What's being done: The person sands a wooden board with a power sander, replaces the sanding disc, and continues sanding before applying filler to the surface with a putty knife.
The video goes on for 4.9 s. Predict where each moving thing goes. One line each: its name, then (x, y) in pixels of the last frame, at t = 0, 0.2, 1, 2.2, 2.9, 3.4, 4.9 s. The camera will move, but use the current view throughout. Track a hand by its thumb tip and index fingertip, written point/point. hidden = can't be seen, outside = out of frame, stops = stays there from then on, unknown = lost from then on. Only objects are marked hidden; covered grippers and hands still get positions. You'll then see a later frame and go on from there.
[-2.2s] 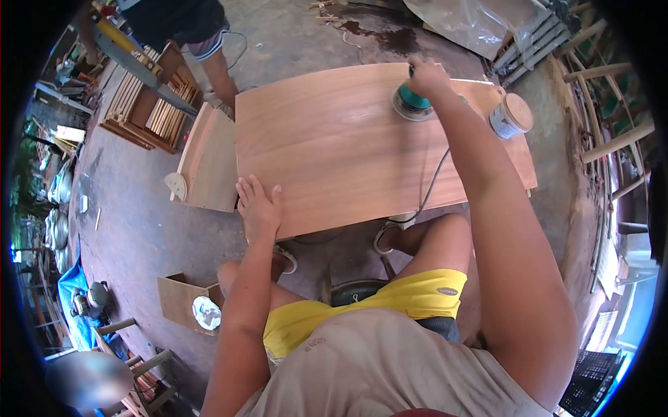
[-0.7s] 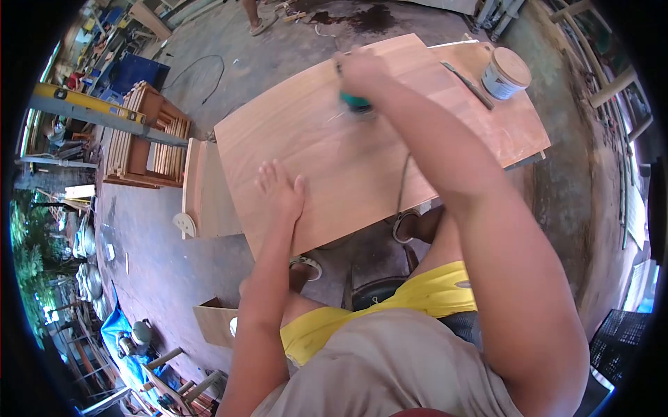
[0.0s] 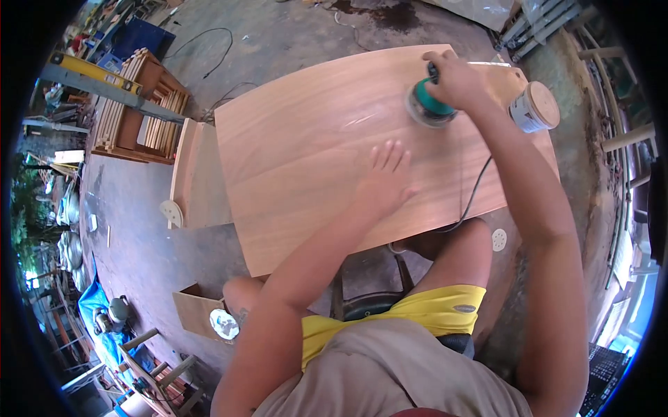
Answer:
green power sander: (431, 100) (377, 111) (213, 174) (209, 174) (211, 127) (210, 137) (212, 147)
left hand: (415, 189)/(406, 151) (355, 206)/(337, 172) (279, 227)/(249, 212) (279, 229)/(252, 212) unknown
right hand: (431, 83)/(426, 56) (372, 96)/(360, 69) (200, 164)/(186, 149) (197, 165)/(183, 153) (196, 116)/(186, 103) (193, 127)/(183, 114) (192, 136)/(183, 122)

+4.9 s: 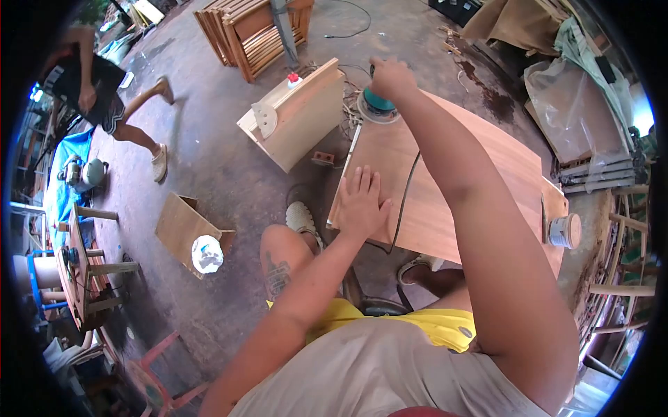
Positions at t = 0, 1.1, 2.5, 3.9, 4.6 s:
green power sander: (379, 100) (390, 82) (402, 97) (386, 76) (413, 88)
right hand: (374, 78)/(370, 62) (391, 61)/(388, 48) (400, 81)/(397, 62) (387, 57)/(385, 43) (413, 72)/(415, 54)

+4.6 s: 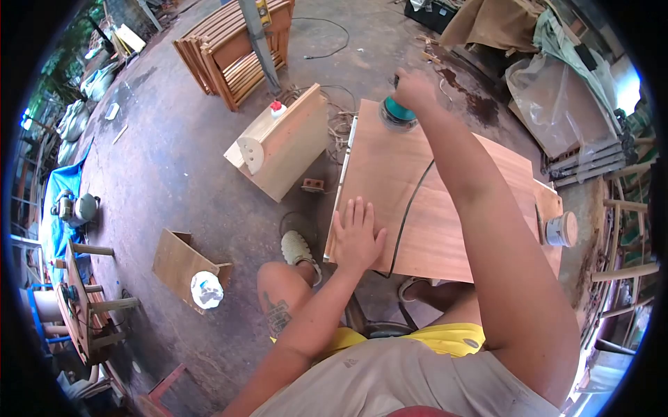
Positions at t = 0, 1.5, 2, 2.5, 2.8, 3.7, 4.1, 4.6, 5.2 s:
green power sander: (398, 109) (366, 100) (370, 101) (385, 104) (403, 107) (478, 133) (508, 148) (523, 154) (533, 162)
right hand: (397, 93)/(398, 73) (364, 79)/(364, 62) (371, 80)/(368, 62) (387, 82)/(382, 67) (407, 85)/(404, 71) (488, 112)/(489, 104) (519, 130)/(520, 120) (528, 140)/(535, 128) (538, 147)/(545, 137)

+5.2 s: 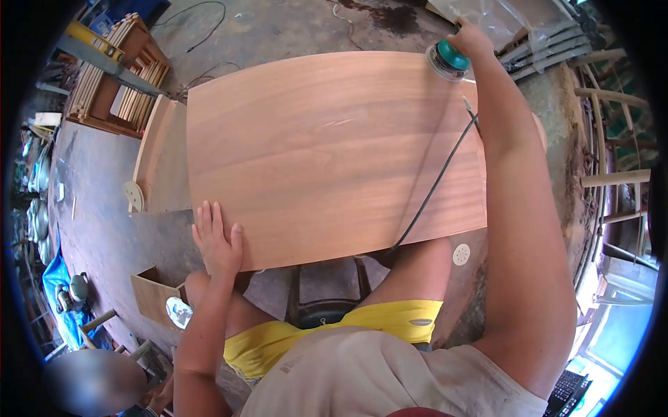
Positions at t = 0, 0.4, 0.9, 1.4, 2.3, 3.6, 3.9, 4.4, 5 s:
green power sander: (450, 58) (455, 63) (401, 59) (285, 76) (188, 113) (428, 70) (452, 74) (457, 81) (358, 81)
right hand: (450, 36)/(457, 22) (457, 43)/(462, 26) (397, 41)/(398, 17) (276, 54)/(271, 32) (175, 89)/(171, 75) (429, 49)/(431, 25) (454, 53)/(460, 31) (459, 60)/(466, 38) (352, 62)/(350, 34)

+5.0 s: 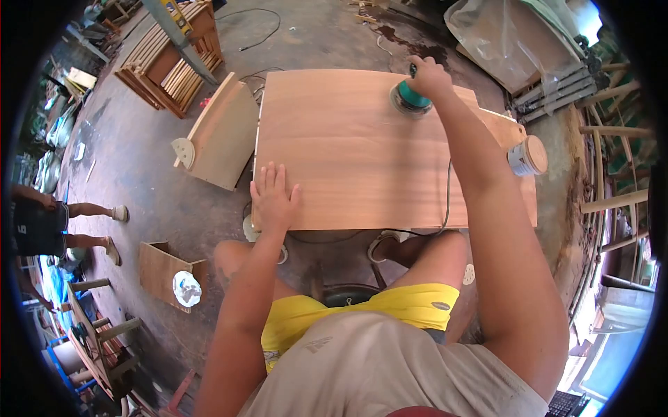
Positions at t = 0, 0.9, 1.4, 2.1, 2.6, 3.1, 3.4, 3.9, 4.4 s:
green power sander: (412, 95) (260, 119) (312, 111) (437, 109) (485, 127) (457, 128) (407, 133) (314, 181) (314, 204)
left hand: (295, 187)/(279, 165) (297, 187)/(280, 166) (290, 184)/(269, 164) (277, 176)/(253, 165) (274, 176)/(254, 168) (267, 176)/(260, 176) (294, 178)/(272, 165) (322, 199)/(285, 168) (337, 210)/(303, 184)
right hand: (411, 80)/(411, 60) (247, 95)/(241, 84) (307, 85)/(299, 72) (442, 90)/(440, 73) (491, 111)/(493, 93) (464, 104)/(462, 87) (408, 116)/(408, 93) (307, 167)/(294, 140) (304, 198)/(287, 170)

